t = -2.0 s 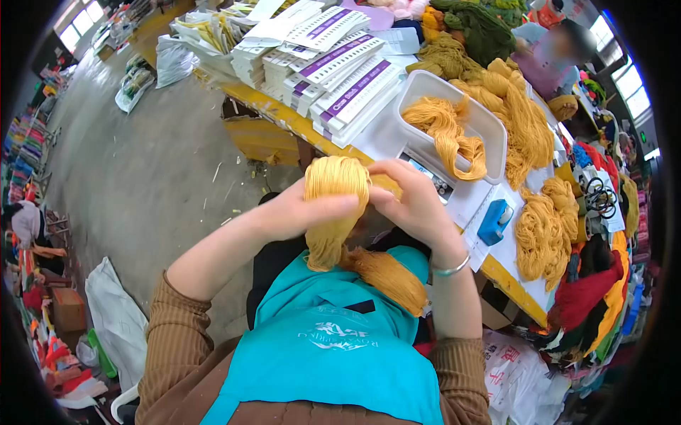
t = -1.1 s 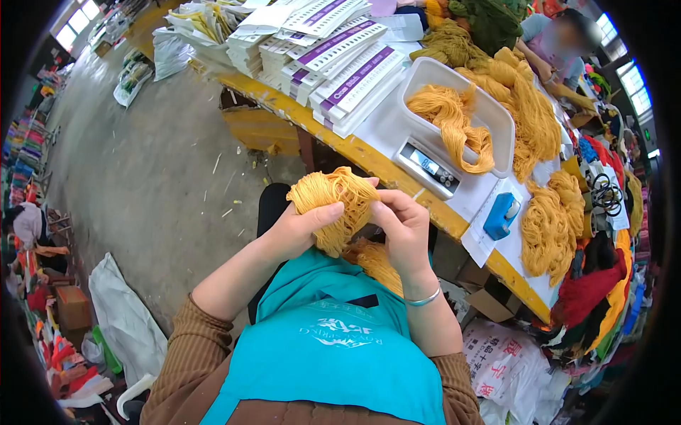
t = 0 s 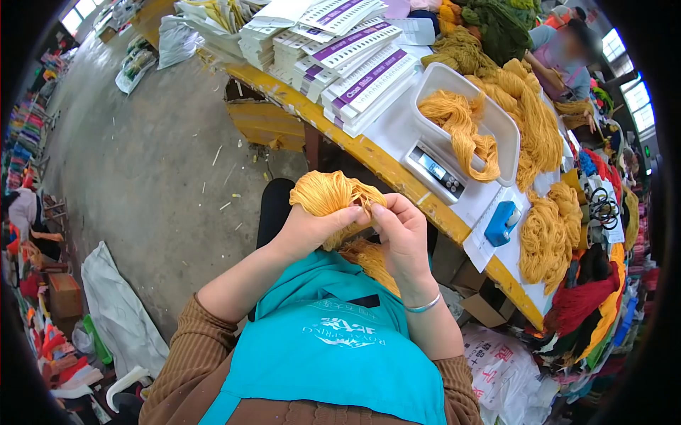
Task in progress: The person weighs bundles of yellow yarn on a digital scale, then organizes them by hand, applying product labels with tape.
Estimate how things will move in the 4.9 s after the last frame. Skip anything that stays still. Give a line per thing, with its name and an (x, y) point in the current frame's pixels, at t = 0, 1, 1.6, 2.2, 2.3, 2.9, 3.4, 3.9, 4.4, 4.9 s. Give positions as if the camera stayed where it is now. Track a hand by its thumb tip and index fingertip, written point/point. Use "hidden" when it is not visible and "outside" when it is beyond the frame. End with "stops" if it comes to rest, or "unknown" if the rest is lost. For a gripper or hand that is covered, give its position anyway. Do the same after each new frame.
large yellow yarn bundle: (330, 197) (261, 195) (190, 220) (152, 270) (146, 281) (192, 256) (190, 233) (199, 226) (204, 223) (198, 223)
yellow yarn skein: (461, 127) (461, 127) (461, 127) (461, 127) (461, 127) (461, 127) (461, 127) (461, 127) (460, 124) (553, 76)
thin bunch of yellow yarn strands: hidden (364, 171) (284, 51) (537, 47) (558, 32) (527, 91) (474, 129) hidden hidden hidden
left hand: (355, 212)/(358, 196) (237, 172)/(246, 190) (91, 236)/(93, 246) (107, 264)/(111, 266) (106, 265)/(109, 267) (124, 255)/(129, 259) (132, 219)/(143, 219) (121, 221)/(147, 184) (134, 226)/(159, 179) (130, 227)/(153, 176)
right hand: (376, 209)/(369, 206) (406, 154)/(395, 167) unknown

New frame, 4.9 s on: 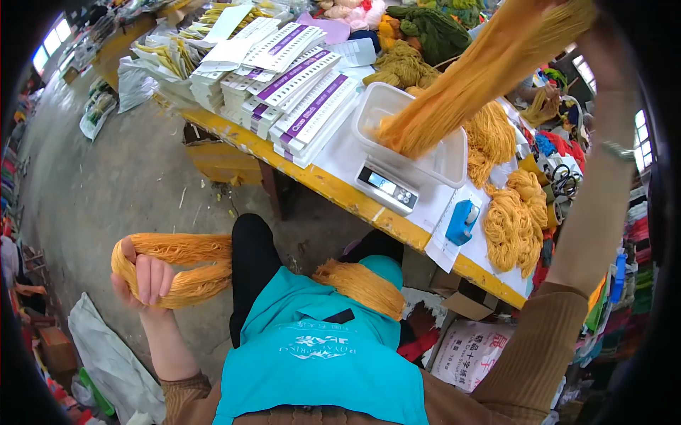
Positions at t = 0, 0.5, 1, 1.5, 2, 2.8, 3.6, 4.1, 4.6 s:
large yellow yarn bundle: (172, 268) (142, 280) (248, 251) (263, 250) (263, 242) (274, 234) (275, 232) (281, 231) (166, 231)
yellow yarn skein: (484, 74) (459, 166) (324, 230) (329, 240) (332, 241) (338, 238) (339, 239) (351, 229) (334, 228)
left hand: (114, 276)/(128, 230) (128, 282)/(149, 266) (304, 257)/(307, 239) (309, 250)/(310, 241) (305, 237)/(310, 236) (322, 238)/(325, 226) (313, 231)/(320, 227) (321, 246)/(323, 241) (96, 220)/(92, 210)

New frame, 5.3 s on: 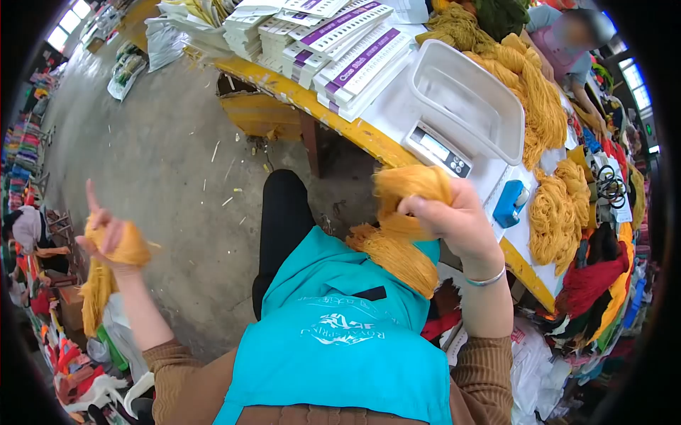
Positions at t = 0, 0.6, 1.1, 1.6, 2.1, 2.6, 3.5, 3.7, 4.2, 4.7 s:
large yellow yarn bundle: (115, 253) (329, 231) (346, 241) (346, 235) (345, 234) (339, 222) (323, 231) (319, 234) (322, 218) (310, 240)
yellow yarn skein: (410, 193) (381, 255) (393, 263) (391, 258) (390, 256) (388, 240) (381, 247) (387, 245) (385, 235) (375, 242)
small white paper label: hidden hidden hidden hidden hidden (466, 244) (391, 212) (383, 231) (371, 254) (383, 239)
left hand: (81, 243)/(92, 182) (375, 244)/(374, 260) (379, 264)/(375, 274) (376, 255)/(370, 268) (376, 252)/(369, 268) (381, 234)/(380, 246) (388, 235)/(382, 219) (383, 238)/(381, 229) (381, 237)/(371, 252) (386, 257)/(391, 239)
right hand: (415, 207)/(402, 205) (389, 263)/(398, 258) (506, 205)/(533, 199) (501, 223)/(529, 215) (476, 235)/(482, 232) (462, 245)/(470, 243) (393, 222)/(388, 204) (402, 224)/(393, 203) (380, 261)/(377, 254) (393, 242)/(393, 237)

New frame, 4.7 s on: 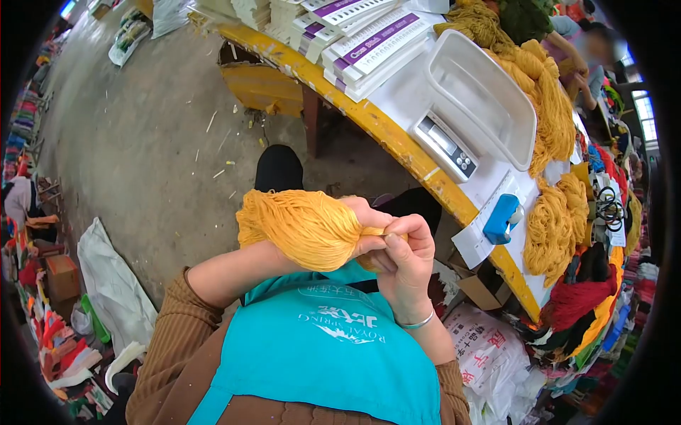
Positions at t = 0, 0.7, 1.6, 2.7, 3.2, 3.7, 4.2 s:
large yellow yarn bundle: (303, 226) (316, 209) (326, 213) (314, 196) (309, 193) (310, 194) (303, 197)
yellow yarn skein: (375, 236) (382, 220) (389, 225) (387, 215) (369, 224) (377, 206) (379, 231)
small white paper label: (383, 233) (374, 216) (379, 219) (386, 203) (380, 203) (386, 204) hidden
left hand: (384, 253)/(391, 234) (370, 210)/(371, 212) (376, 219)/(375, 220) (382, 189)/(385, 199) (377, 186)/(382, 201) (387, 212)/(387, 200) (377, 213)/(377, 214)
right hand: (394, 238)/(395, 232) (520, 243)/(517, 240) (507, 232)/(507, 237) (402, 211)/(397, 209) (391, 199)/(389, 197) (402, 198)/(401, 190) (399, 202)/(369, 218)

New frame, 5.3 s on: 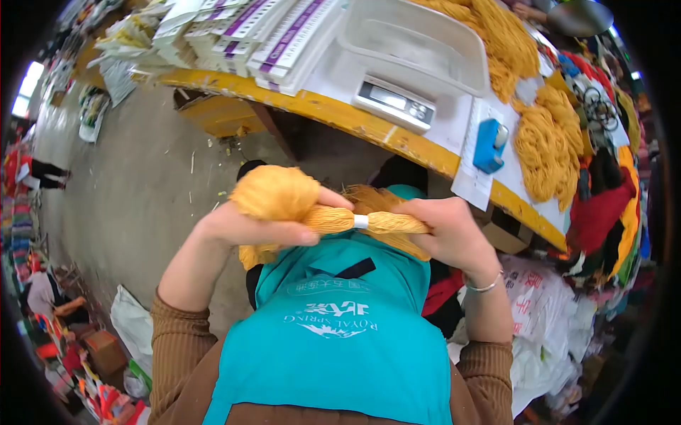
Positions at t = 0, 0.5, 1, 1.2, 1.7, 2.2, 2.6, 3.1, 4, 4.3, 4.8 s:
large yellow yarn bundle: (272, 197) (240, 168) (251, 201) (223, 203) (236, 193) (219, 193) (177, 213) (155, 248) (189, 318) (184, 304) (190, 281)
yellow yarn skein: (362, 222) (422, 241) hidden hidden hidden hidden hidden hidden hidden hidden hidden
yellow yarn skein: hidden hidden hidden hidden hidden hidden (215, 176) (161, 160) hidden hidden outside
small white paper label: (361, 221) (471, 263) hidden hidden hidden hidden hidden hidden hidden hidden hidden
left hand: (320, 247)/(342, 202) (272, 194)/(286, 166) (293, 229)/(329, 161) (274, 227)/(278, 155) (259, 206)/(274, 175) (238, 200)/(243, 171) (157, 198)/(165, 223) (126, 285)/(130, 287) (149, 322)/(155, 325) (142, 312)/(148, 313) (168, 290)/(166, 297)
right hand: (411, 230)/(399, 209) (535, 297)/(534, 291) (369, 230)/(366, 183) (258, 231)/(244, 201) (260, 193)/(251, 174) (246, 189)/(240, 177) (231, 165)/(238, 172) (171, 55)/(173, 82) unknown

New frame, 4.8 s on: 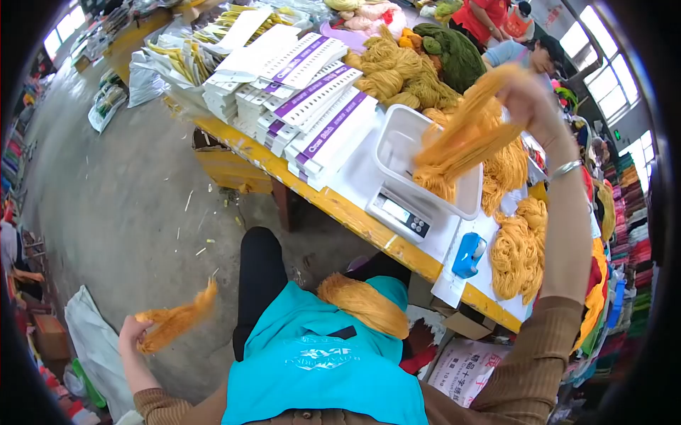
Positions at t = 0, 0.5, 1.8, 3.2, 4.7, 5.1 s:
large yellow yarn bundle: (173, 320) (195, 308) (291, 249) (325, 235) (340, 230) (340, 231)
yellow yarn skein: (463, 138) (433, 172) (437, 173) (442, 195) (437, 191) (438, 190)
left hand: (150, 322)/(146, 327) (164, 295)/(163, 311) (314, 254)/(326, 270) (412, 216)/(402, 197) (418, 213)/(419, 210) (420, 215)/(422, 216)
right hand: (509, 73)/(503, 84) (443, 221)/(448, 210) (451, 208)/(454, 206) (461, 213)/(450, 210) (435, 222)/(428, 215) (434, 223)/(426, 216)

